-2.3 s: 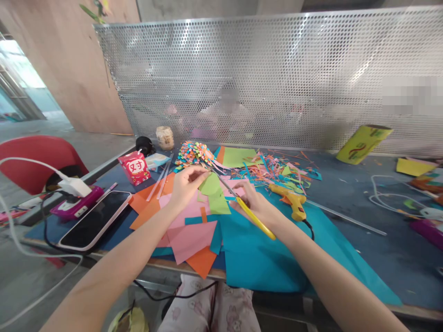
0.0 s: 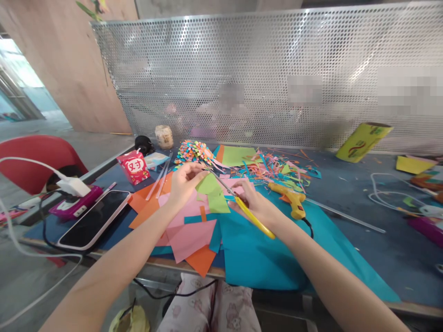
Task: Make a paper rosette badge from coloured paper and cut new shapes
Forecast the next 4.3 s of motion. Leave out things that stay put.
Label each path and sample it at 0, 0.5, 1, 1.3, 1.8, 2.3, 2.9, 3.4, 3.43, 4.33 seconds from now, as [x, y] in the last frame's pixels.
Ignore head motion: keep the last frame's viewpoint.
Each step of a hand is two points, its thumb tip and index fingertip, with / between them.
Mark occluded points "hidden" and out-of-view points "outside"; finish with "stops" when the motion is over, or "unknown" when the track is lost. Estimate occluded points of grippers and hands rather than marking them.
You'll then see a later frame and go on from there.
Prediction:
yellow-handled scissors: [238, 200] [238, 200] [240, 200] [239, 200] [239, 200] [244, 192] [251, 188] [250, 188] [250, 188] [248, 191]
green paper circle: [204, 181] [204, 181] [205, 180] [204, 180] [204, 181] [204, 186] [209, 218] stops
green paper offcut: [214, 189] [214, 189] [213, 188] [213, 188] [214, 189] [214, 192] [216, 197] [217, 203] [217, 203] [214, 202]
left hand: [209, 172]/[204, 169] [210, 173]/[204, 169] [208, 173]/[204, 168] [208, 172]/[204, 168] [207, 172]/[203, 168] [207, 171]/[205, 174] [222, 195]/[204, 186] [227, 197]/[214, 197] [227, 198]/[215, 197] [203, 185]/[196, 192]
right hand: [228, 202]/[233, 192] [228, 202]/[232, 192] [228, 200]/[233, 191] [228, 201]/[232, 192] [228, 202]/[232, 194] [234, 192]/[239, 186] [242, 183]/[249, 180] [242, 182]/[251, 179] [242, 182]/[250, 179] [239, 186]/[248, 182]

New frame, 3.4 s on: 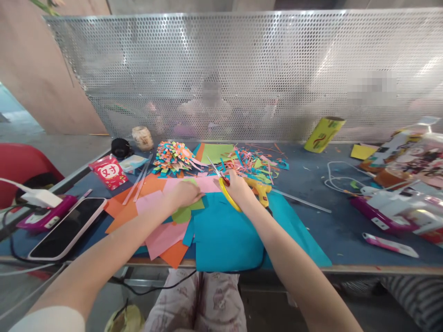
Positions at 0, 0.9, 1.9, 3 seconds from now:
green paper offcut: [195, 200] [191, 199] [185, 195] [196, 204]
left hand: [203, 195]/[193, 195] [180, 185]/[174, 192] [176, 185]/[173, 185] [209, 189]/[200, 193]

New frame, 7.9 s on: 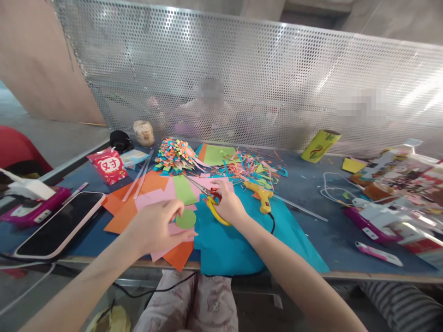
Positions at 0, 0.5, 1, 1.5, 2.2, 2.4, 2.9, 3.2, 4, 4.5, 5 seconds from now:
yellow-handled scissors: [210, 197] [213, 195] [217, 193] [216, 192] [217, 191] [224, 190] [222, 190] [225, 189] [232, 186] [231, 186] [227, 188]
green paper circle: [186, 219] [186, 219] [186, 219] [186, 219] [193, 204] [205, 193] [207, 189] [208, 190] [206, 191] [204, 191] [201, 192]
right hand: [207, 201]/[210, 184] [207, 198]/[212, 183] [211, 195]/[215, 181] [210, 197]/[214, 182] [207, 197]/[215, 181] [210, 197]/[221, 176] [207, 197]/[220, 176] [209, 196]/[221, 177] [212, 192]/[223, 178] [210, 194]/[222, 180] [207, 196]/[220, 180]

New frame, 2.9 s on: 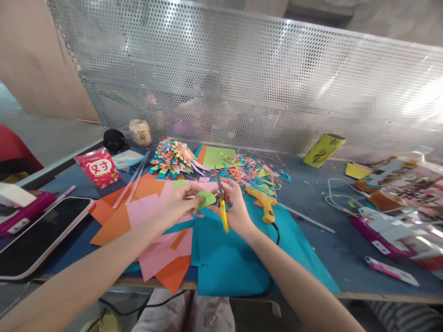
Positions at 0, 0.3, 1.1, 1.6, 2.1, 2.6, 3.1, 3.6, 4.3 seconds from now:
yellow-handled scissors: [221, 198] [225, 198] [234, 195] [232, 195] [228, 197] [225, 199] [228, 196] [231, 195] [226, 199]
green paper circle: [206, 198] [205, 200] [200, 203] [199, 203] [195, 204] [194, 205] [193, 202] stops
left hand: [209, 199]/[203, 194] [210, 200]/[208, 198] [210, 202]/[207, 199] [210, 205]/[206, 201] [209, 205]/[207, 203] [208, 206]/[211, 202] [206, 203]/[201, 213] [206, 205]/[200, 212] [207, 200]/[203, 202]

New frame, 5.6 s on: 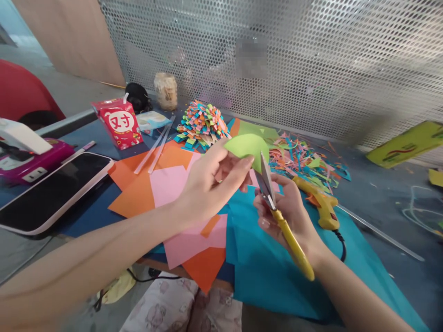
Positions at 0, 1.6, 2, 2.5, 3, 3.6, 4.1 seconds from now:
green paper circle: [248, 149] [250, 151] [246, 152] [247, 159] [249, 163] [248, 162] [244, 157]
left hand: [255, 159]/[248, 167] [260, 163]/[258, 166] [261, 162]/[256, 165] [260, 168]/[257, 170] [257, 173]/[258, 171] [254, 171]/[259, 170] [255, 164]/[258, 172]

